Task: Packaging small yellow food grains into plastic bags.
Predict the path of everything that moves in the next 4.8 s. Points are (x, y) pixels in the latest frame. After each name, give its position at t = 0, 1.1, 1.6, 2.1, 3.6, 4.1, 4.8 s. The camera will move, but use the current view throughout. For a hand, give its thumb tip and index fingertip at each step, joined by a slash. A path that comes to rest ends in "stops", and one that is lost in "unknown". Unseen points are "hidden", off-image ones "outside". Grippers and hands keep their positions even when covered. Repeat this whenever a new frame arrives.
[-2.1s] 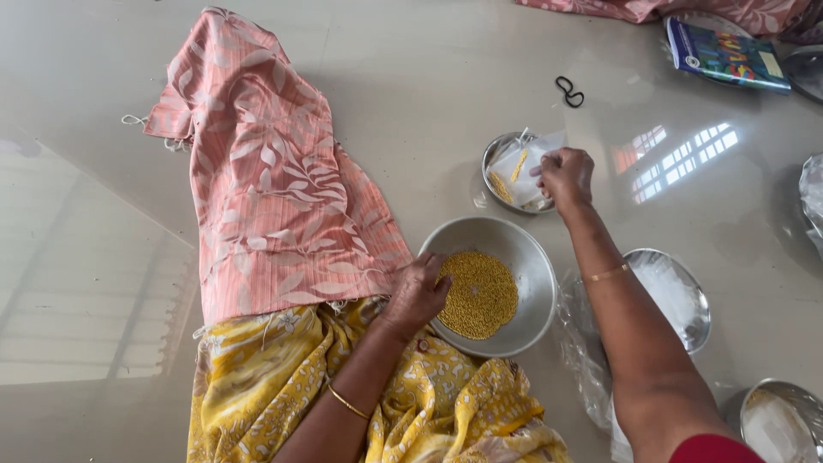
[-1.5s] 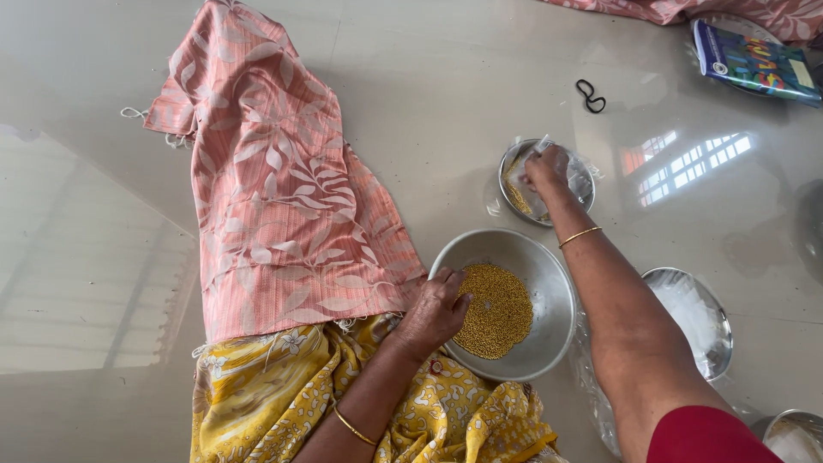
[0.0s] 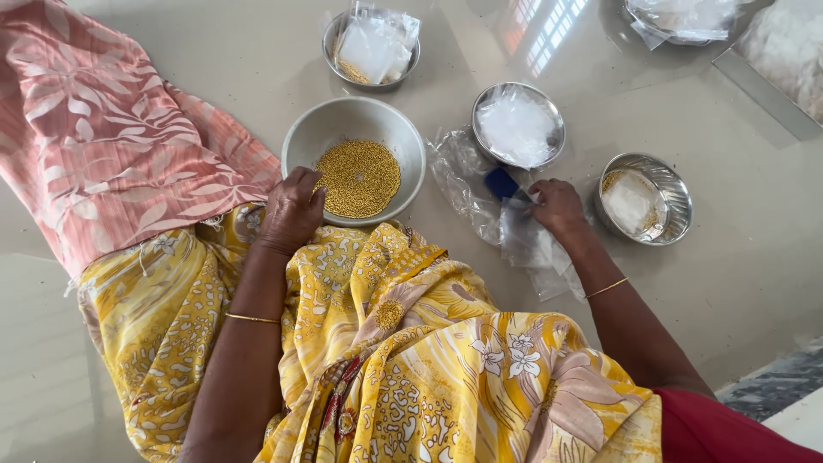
small clear plastic bag: (521, 212) (323, 210) (327, 204) (304, 223) (310, 184) (324, 178) (324, 176)
left hand: (321, 191)/(321, 176) (320, 191)/(324, 197) (325, 191)/(329, 206) (312, 186)/(314, 206) (300, 179)/(315, 157) (318, 184)/(324, 180) (324, 172)/(328, 180)
right hand: (528, 210)/(531, 194) (373, 187)/(370, 185) (366, 199)/(366, 203) (347, 222)/(340, 190) (362, 190)/(370, 182) (379, 174)/(372, 179) (354, 152)/(337, 157)

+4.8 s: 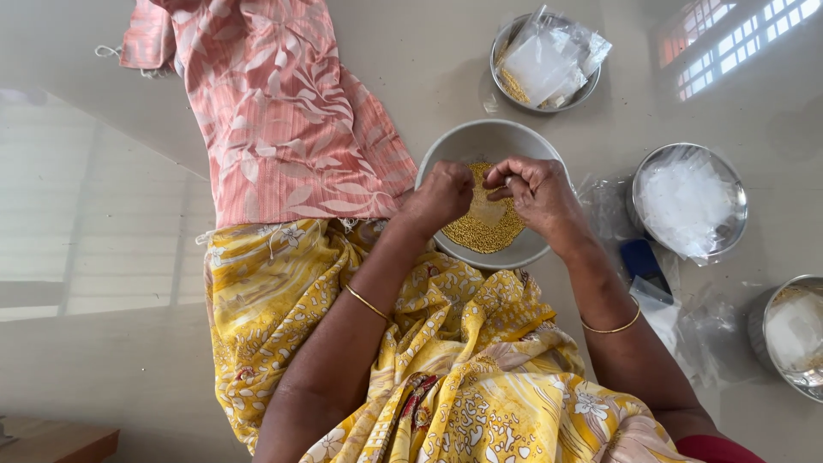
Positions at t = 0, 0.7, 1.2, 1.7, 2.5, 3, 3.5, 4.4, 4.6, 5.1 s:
small clear plastic bag: (484, 203) (494, 201) (567, 64) (547, 82) (536, 72) stops
small clear plastic bag: hidden hidden hidden hidden hidden hidden (671, 264) (464, 191) (453, 204) (462, 211)
left hand: (466, 184)/(467, 193) (490, 216)/(484, 200) (464, 191)/(460, 181) (467, 194)/(465, 183) (463, 187)/(460, 181) (454, 190)/(453, 190) (457, 200)/(456, 200) (443, 196)/(444, 205) (449, 198)/(447, 208) (448, 211)/(444, 218)
right hand: (510, 180)/(491, 180) (504, 216)/(500, 197) (577, 83)/(575, 76) (513, 68)/(517, 74) (667, 227)/(661, 227) (624, 307)/(651, 261) (686, 259)/(681, 262) (487, 206)/(480, 211) (483, 212)/(517, 184) (479, 209)/(477, 206)

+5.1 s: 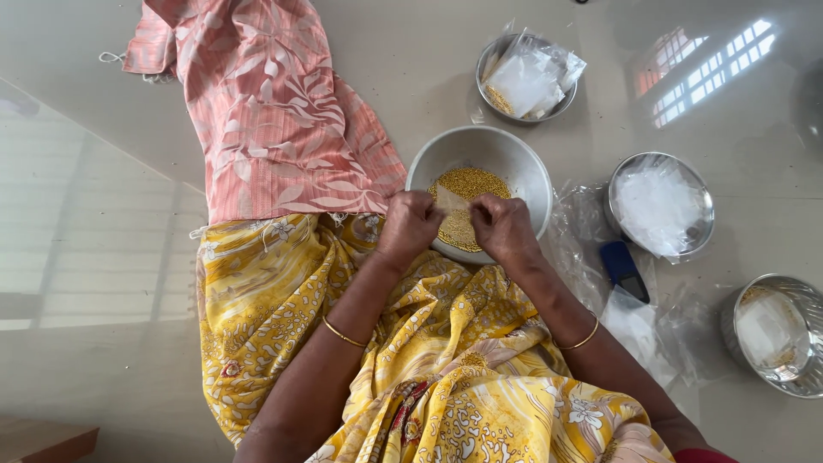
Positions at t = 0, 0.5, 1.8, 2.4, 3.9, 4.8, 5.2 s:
small clear plastic bag: (454, 213) (449, 216) (461, 214) (503, 133) (511, 70) (527, 82) (527, 82)
left hand: (440, 213)/(436, 220) (436, 202)/(444, 199) (443, 199)/(448, 205) (430, 186)/(423, 152) (442, 192)/(434, 173) (410, 168)/(412, 157) (410, 169)/(408, 156)
right hand: (471, 211)/(469, 208) (483, 192)/(485, 186) (497, 195)/(482, 182) (520, 145)/(514, 139) (479, 77)/(492, 72) (618, 230)/(622, 225) (599, 296)/(621, 258)

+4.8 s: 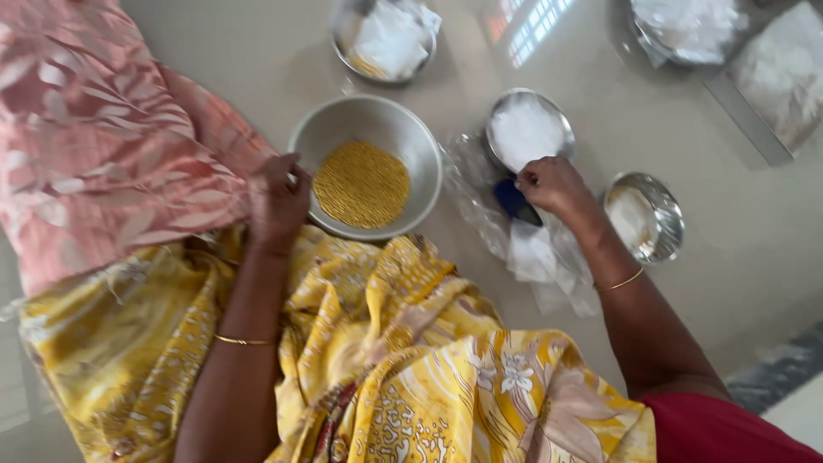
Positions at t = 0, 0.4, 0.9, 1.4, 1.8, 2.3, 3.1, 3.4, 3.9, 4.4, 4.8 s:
small clear plastic bag: hidden hidden (531, 231) (529, 232) (537, 236) (390, 191) (281, 197) (287, 199) (290, 191) (300, 198) (295, 205)
left hand: (301, 168)/(300, 155) (301, 169)/(295, 156) (304, 178)/(299, 163) (302, 183)/(297, 171) (308, 186)/(305, 177) (326, 198)/(329, 202) (255, 189)/(260, 191) (253, 188)/(259, 192) (271, 192)/(275, 207) (318, 218)/(271, 169) (297, 211)/(278, 173)
right hand: (521, 181)/(523, 175) (519, 248)/(529, 207) (516, 238)/(537, 236) (535, 232)/(547, 216) (552, 222)/(552, 218) (422, 177)/(420, 179) (325, 139)/(329, 148) (330, 200)/(321, 195) (322, 218)/(317, 224) (312, 222)/(318, 228) (304, 228)/(328, 232)

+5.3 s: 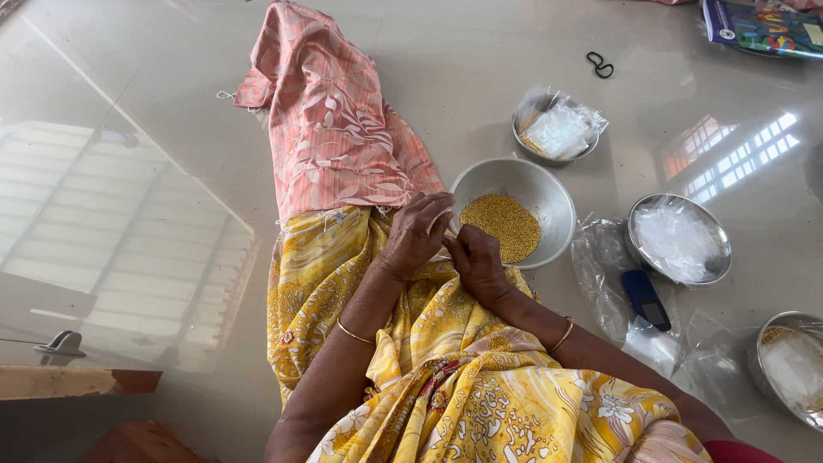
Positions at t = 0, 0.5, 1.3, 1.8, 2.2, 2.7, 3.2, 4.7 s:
small clear plastic bag: (446, 224) (468, 214) (490, 215) (492, 217) (495, 219) (538, 160) (549, 126) (554, 122)
left hand: (447, 217)/(452, 199) (443, 212)/(459, 196) (479, 211)/(488, 203) (479, 206)/(487, 203) (491, 204)/(486, 199) (478, 198)/(474, 184) (474, 197)/(472, 190) (462, 193)/(461, 192)
right hand: (447, 239)/(462, 247) (489, 200)/(494, 212) (532, 215)/(521, 211) (528, 202)/(518, 190) (506, 226)/(505, 220) (551, 171)/(546, 169) (548, 107)/(548, 112) (647, 338)/(669, 305)

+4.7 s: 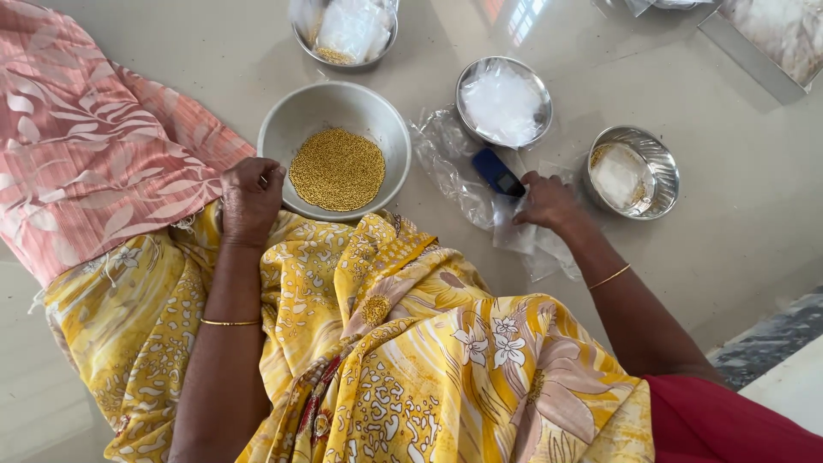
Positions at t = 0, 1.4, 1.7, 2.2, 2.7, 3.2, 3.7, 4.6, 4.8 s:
small clear plastic bag: (514, 223) (318, 177) (317, 172) (315, 183) (306, 192) (329, 189) (320, 200) (333, 191) (334, 192)
left hand: (282, 169)/(279, 168) (299, 186)/(300, 190) (296, 183)/(298, 186) (307, 173)/(267, 153) (305, 179)/(291, 154) (302, 193)/(312, 170) (297, 192)/(308, 169) (311, 177)/(315, 183) (314, 167)/(306, 180)
right hand: (518, 225)/(526, 186) (335, 139)/(334, 120) (342, 173)/(337, 174) (332, 185)/(344, 186) (310, 203)/(335, 204) (332, 160)/(353, 164) (349, 210)/(338, 207) (353, 154)/(339, 152) (360, 202)/(341, 169)

